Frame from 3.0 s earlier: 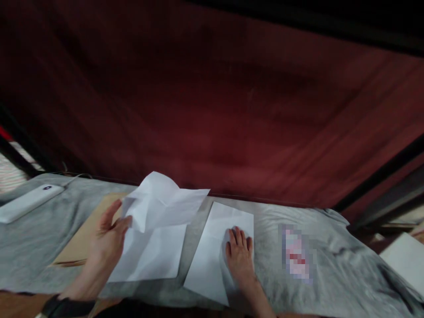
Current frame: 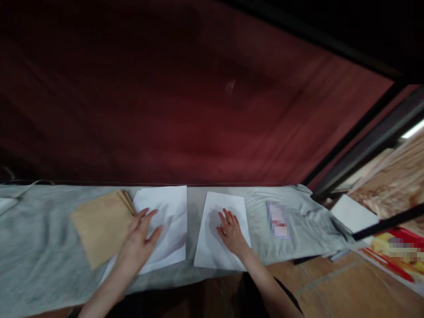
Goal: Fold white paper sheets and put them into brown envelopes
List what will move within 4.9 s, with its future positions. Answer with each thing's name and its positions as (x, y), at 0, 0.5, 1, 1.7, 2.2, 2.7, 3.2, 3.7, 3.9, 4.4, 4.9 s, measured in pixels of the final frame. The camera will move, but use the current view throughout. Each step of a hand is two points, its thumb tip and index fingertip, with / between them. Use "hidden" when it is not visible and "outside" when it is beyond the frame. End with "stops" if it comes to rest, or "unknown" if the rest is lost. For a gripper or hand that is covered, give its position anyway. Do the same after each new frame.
white paper sheet: (223, 227) (223, 227) (223, 227) (223, 227) (223, 227) (226, 218) stops
left hand: (159, 227)/(157, 213) (190, 245)/(190, 229) (224, 228)/(222, 215) (223, 227)/(219, 208) (232, 240)/(228, 220) (234, 236)/(230, 218) (227, 239)/(224, 222) (229, 244)/(225, 225) (228, 244)/(225, 225) (222, 249)/(218, 228) (223, 261)/(227, 240)
right hand: (220, 228)/(218, 214) (230, 221)/(234, 209) (223, 222)/(224, 210) (237, 216)/(241, 205) (245, 219)/(247, 210) (246, 213)/(244, 205) (228, 224)/(227, 212) (237, 225)/(238, 212) (232, 231)/(230, 218) (245, 228)/(246, 215) (243, 236)/(242, 221)

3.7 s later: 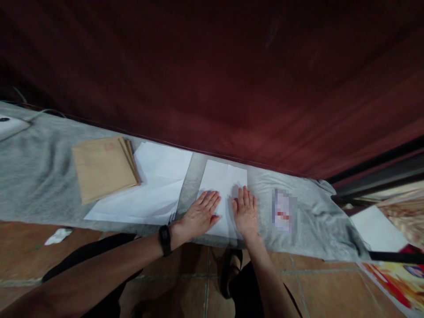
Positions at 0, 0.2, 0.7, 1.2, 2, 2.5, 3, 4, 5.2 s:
left hand: (219, 218)/(221, 200) (219, 218)/(221, 200) (211, 221)/(212, 201) (209, 232)/(219, 214) (198, 229)/(210, 217) (210, 221)/(211, 225) (204, 206)/(202, 210) (200, 190)/(197, 194) (200, 188)/(197, 181)
right hand: (233, 202)/(238, 190) (226, 207)/(228, 194) (241, 208)/(246, 195) (237, 215)/(241, 201) (246, 245)/(240, 216) (247, 228)/(238, 217) (247, 216)/(243, 215) (241, 193)/(243, 192) (217, 192)/(219, 180)

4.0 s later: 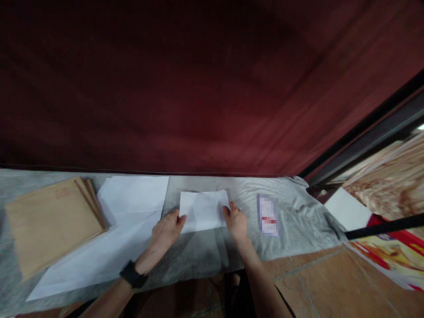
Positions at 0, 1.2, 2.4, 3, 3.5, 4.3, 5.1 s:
left hand: (183, 217)/(180, 222) (183, 214)/(178, 208) (204, 213)/(195, 199) (198, 215)/(187, 200) (200, 215)/(198, 199) (190, 216)/(185, 202) (184, 214)/(180, 200)
right hand: (227, 209)/(228, 206) (201, 215)/(202, 200) (205, 212)/(205, 199) (222, 209)/(225, 197) (213, 207)/(214, 195) (218, 211)/(220, 198) (200, 235)/(200, 215)

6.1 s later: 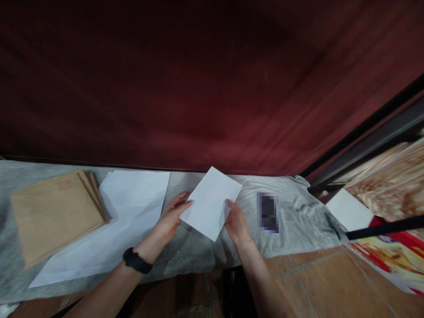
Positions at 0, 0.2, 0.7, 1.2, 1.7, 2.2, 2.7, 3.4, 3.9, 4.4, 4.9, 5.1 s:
white paper sheet: (211, 202) (209, 213) (208, 216) (209, 216) (209, 216) (209, 216) (208, 207) (206, 212) stops
left hand: (193, 203)/(191, 195) (192, 211)/(191, 201) (190, 220)/(191, 202) (213, 217)/(210, 202) (208, 218)/(203, 201) (210, 234)/(209, 213) (215, 241)/(219, 219) (210, 237)/(216, 220) (207, 228)/(212, 212) (197, 226)/(199, 208) (203, 228)/(208, 214) (203, 229)/(208, 214)
right hand: (227, 202)/(224, 199) (224, 206)/(223, 201) (202, 218)/(204, 203) (202, 221)/(202, 204) (215, 213)/(216, 200) (229, 204)/(229, 199) (225, 205)/(228, 207) (224, 217)/(218, 229) (211, 216)/(212, 203) (228, 213)/(231, 201) (225, 214)/(227, 202) (232, 211)/(232, 205)

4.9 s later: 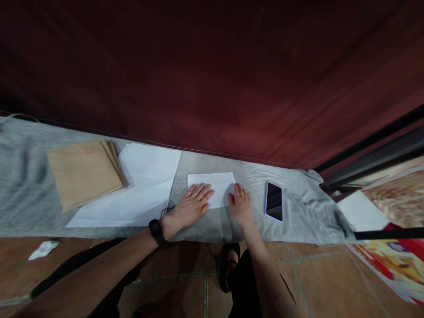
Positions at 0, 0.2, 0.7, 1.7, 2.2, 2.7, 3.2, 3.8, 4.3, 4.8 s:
left hand: (208, 205)/(214, 193) (208, 205)/(214, 193) (209, 206)/(214, 193) (202, 196)/(206, 183) (198, 198)/(201, 184) (204, 200)/(207, 187) (194, 191)/(194, 179) (190, 192)/(197, 178) (205, 190)/(209, 179) (214, 193)/(214, 180)
right hand: (231, 195)/(233, 186) (237, 194)/(238, 189) (237, 202)/(236, 197) (226, 193)/(230, 182) (235, 196)/(238, 186) (214, 200)/(215, 188) (229, 198)/(233, 187) (219, 197)/(220, 186) (216, 196)/(215, 185) (219, 193)/(220, 182)

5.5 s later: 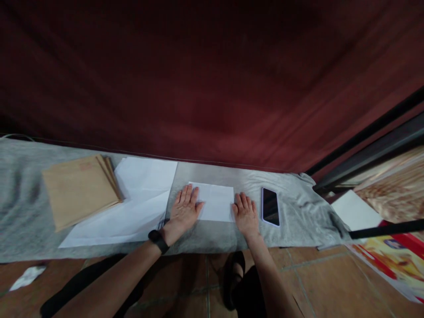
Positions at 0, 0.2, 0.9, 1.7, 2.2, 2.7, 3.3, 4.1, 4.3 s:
left hand: (200, 204)/(197, 190) (199, 203)/(197, 190) (202, 203)/(200, 190) (194, 200)/(192, 199) (185, 206)/(194, 195) (196, 218)/(199, 217) (194, 203)/(194, 209) (195, 197)/(194, 200) (195, 197)/(193, 199)
right hand: (235, 206)/(237, 196) (238, 207)/(237, 203) (234, 206)/(233, 209) (232, 214)/(224, 197) (228, 222)/(218, 213) (226, 220)/(220, 217) (227, 205)/(227, 207) (226, 200)/(229, 201) (226, 199)/(229, 199)

